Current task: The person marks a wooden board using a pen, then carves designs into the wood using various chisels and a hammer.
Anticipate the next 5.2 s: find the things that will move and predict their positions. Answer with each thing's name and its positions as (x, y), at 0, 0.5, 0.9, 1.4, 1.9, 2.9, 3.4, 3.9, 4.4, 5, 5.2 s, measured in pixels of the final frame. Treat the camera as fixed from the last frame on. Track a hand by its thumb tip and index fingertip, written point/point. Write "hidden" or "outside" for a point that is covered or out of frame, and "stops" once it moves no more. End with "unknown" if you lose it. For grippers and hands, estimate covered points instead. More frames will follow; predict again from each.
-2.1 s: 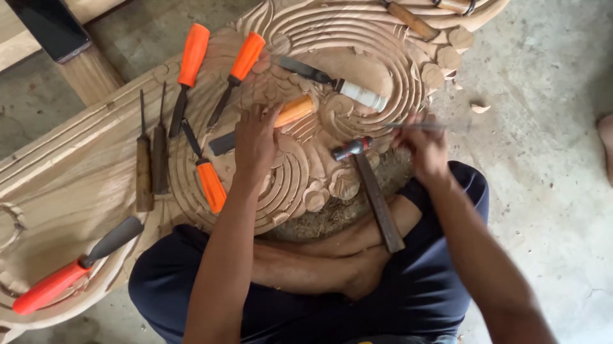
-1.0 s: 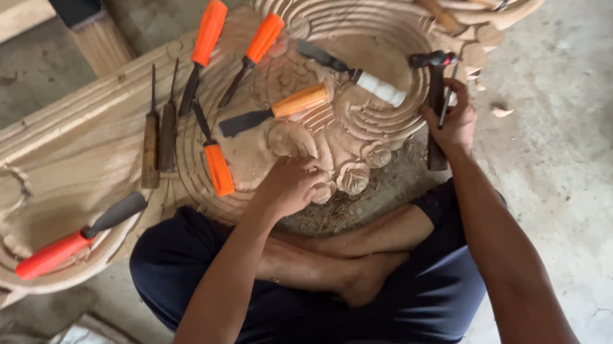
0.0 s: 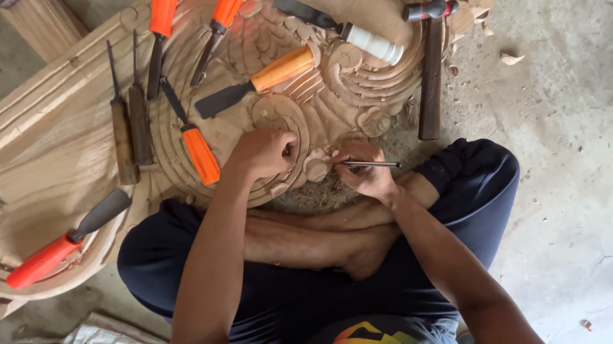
thin dark pen: (366, 163) (359, 165) (359, 164) (361, 166) (362, 167) (363, 170) (358, 167) (355, 175) (351, 182) stops
right hand: (339, 169)/(332, 162) (334, 168)/(331, 162) (336, 165)/(336, 162) (337, 171)/(335, 168) (340, 174)/(338, 171) (340, 179)/(338, 179) (332, 168)/(333, 165) (331, 176)/(332, 174) (328, 179)/(328, 177) stops

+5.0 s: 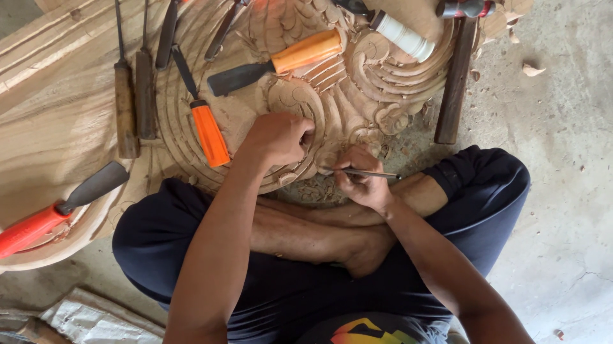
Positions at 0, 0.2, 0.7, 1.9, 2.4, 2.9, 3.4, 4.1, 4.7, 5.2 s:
thin dark pen: (362, 173) (363, 174) (373, 173) (369, 171) (365, 173) (370, 170) (374, 171) (459, 207) (452, 153) hidden
left hand: (294, 148)/(301, 145) (295, 148)/(302, 146) (294, 149)/(302, 147) (293, 149)/(301, 148) (292, 149)/(299, 147) (292, 149)/(299, 146) (292, 149)/(300, 145) (308, 120)/(312, 112) (292, 83)/(285, 54) (288, 78)/(281, 46)
right hand: (339, 173)/(338, 171) (341, 170)/(341, 169) (347, 164)/(349, 163) (346, 162)/(348, 161) (342, 166)/(344, 166) (346, 161)/(349, 160) (352, 166)/(352, 167) (460, 167)/(442, 152) (438, 168)/(450, 143) (499, 253)/(515, 252)

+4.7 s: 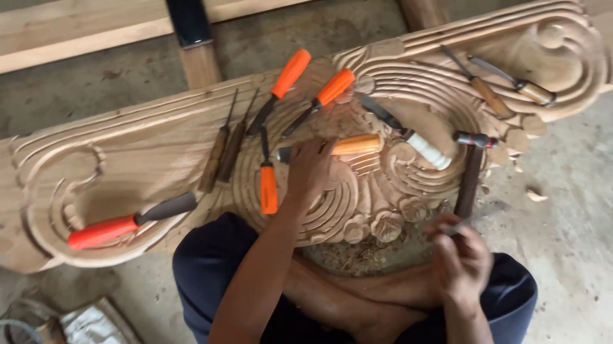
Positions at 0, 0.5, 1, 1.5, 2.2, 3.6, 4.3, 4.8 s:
red ball-peen hammer with wooden handle: (469, 180) (469, 180) (469, 180) (469, 180) (469, 180) (493, 196) (477, 197) (490, 176)
wide chisel with yellow-orange handle: (329, 149) (325, 145) (330, 145) (325, 135) (328, 125) stops
narrow gouge with metal-ringed wooden handle: (515, 83) (515, 83) (515, 83) (515, 83) (526, 88) (375, 162) (371, 168) (379, 172)
left hand: (334, 158)/(334, 138) (332, 154)/(332, 133) (332, 154)/(335, 133) (325, 141)/(328, 122) (357, 154)/(363, 141) (385, 142)/(393, 128) (390, 134)/(389, 142) (409, 144)/(401, 151)
right hand: (443, 241)/(453, 221) outside (509, 326)/(525, 324) (545, 127)/(561, 110) (526, 99)/(532, 99) (476, 193)/(488, 177) (460, 196)/(472, 179) (477, 170)/(486, 144)

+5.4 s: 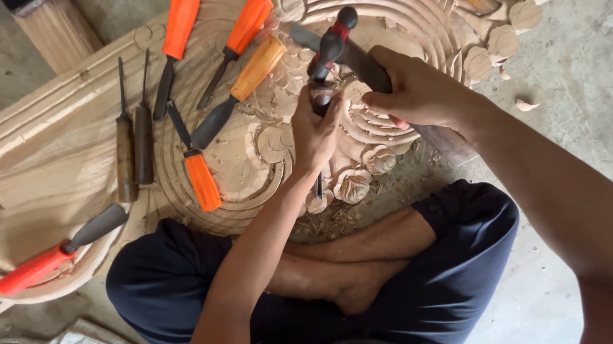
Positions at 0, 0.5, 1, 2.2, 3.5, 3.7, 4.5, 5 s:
red ball-peen hammer with wooden handle: (388, 88) (389, 87) (395, 130) (443, 102) (384, 86) (376, 79) (349, 119) (354, 140)
narrow gouge with metal-ringed wooden handle: (320, 137) (312, 144) (309, 176) (329, 136) (321, 139) (316, 143) (309, 160) (301, 171)
left hand: (342, 97)/(335, 94) (327, 109)/(319, 104) (311, 124)/(302, 129) (358, 103)/(350, 97) (338, 101)/(331, 96) (331, 104)/(322, 102) (320, 127)/(313, 124) (315, 146)/(304, 144)
right hand: (366, 93)/(366, 70) (356, 96)/(363, 67) (364, 145)/(368, 114) (415, 77)/(420, 60) (349, 77)/(353, 57) (341, 79)/(344, 58) (321, 109)/(319, 83) (317, 147)/(313, 113)

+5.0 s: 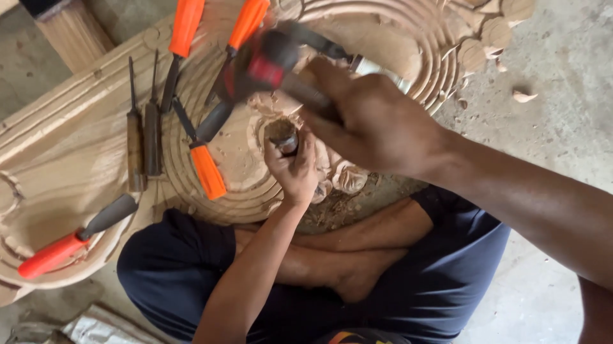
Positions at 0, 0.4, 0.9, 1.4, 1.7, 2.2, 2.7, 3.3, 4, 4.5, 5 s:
red ball-peen hammer with wooden handle: (335, 115) (338, 115) (352, 138) (396, 128) (417, 152) (420, 181) (470, 182) (462, 201) (454, 235) (451, 231) (436, 223)
narrow gouge with metal-ringed wooden handle: (295, 158) (295, 158) (309, 162) (318, 152) (334, 158) (351, 165) (355, 163) (367, 175) (392, 188) (349, 155) (320, 129)
left hand: (309, 134)/(299, 132) (304, 140)/(292, 134) (325, 131)/(312, 121) (341, 130)/(329, 123) (360, 136)/(349, 126) (381, 152)/(373, 144) (389, 153)/(383, 144) (400, 175)/(393, 159) (419, 202)/(420, 184) (385, 150)/(383, 144) (347, 97)/(338, 99)
right hand: (303, 124)/(299, 93) (305, 129)/(303, 104) (338, 146)/(331, 125) (371, 140)/(373, 119) (391, 154)/(392, 138) (408, 174)/(412, 169) (432, 177)/(443, 161) (430, 190)/(441, 185) (438, 222)/(450, 219) (446, 214)/(457, 206) (430, 205)/(435, 198)

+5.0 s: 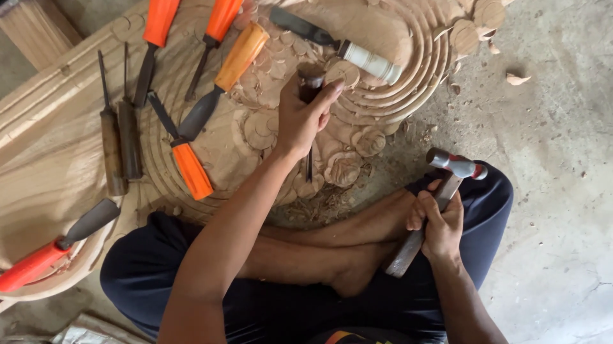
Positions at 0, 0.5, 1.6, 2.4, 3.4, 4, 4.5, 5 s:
red ball-peen hammer with wooden handle: (431, 212) (431, 212) (406, 86) (461, 111) (474, 183) (507, 196) (436, 181) (485, 149)
narrow gouge with metal-ringed wooden handle: (309, 119) (327, 124) (328, 120) (349, 130) (373, 155) (374, 159) (354, 152) (350, 146)
left hand: (338, 84)/(327, 86) (366, 95)/(358, 84) (360, 89)/(354, 81) (387, 113)/(385, 101) (401, 162)/(403, 150) (403, 171)/(413, 139) (392, 158)/(397, 138) (389, 144)/(383, 134)
right hand: (424, 193)/(430, 186) (422, 193)/(429, 184) (383, 62)/(395, 50) (426, 104)/(434, 95) (473, 165)/(491, 154) (474, 176)/(483, 177) (414, 175)/(420, 160) (452, 137)/(466, 129)

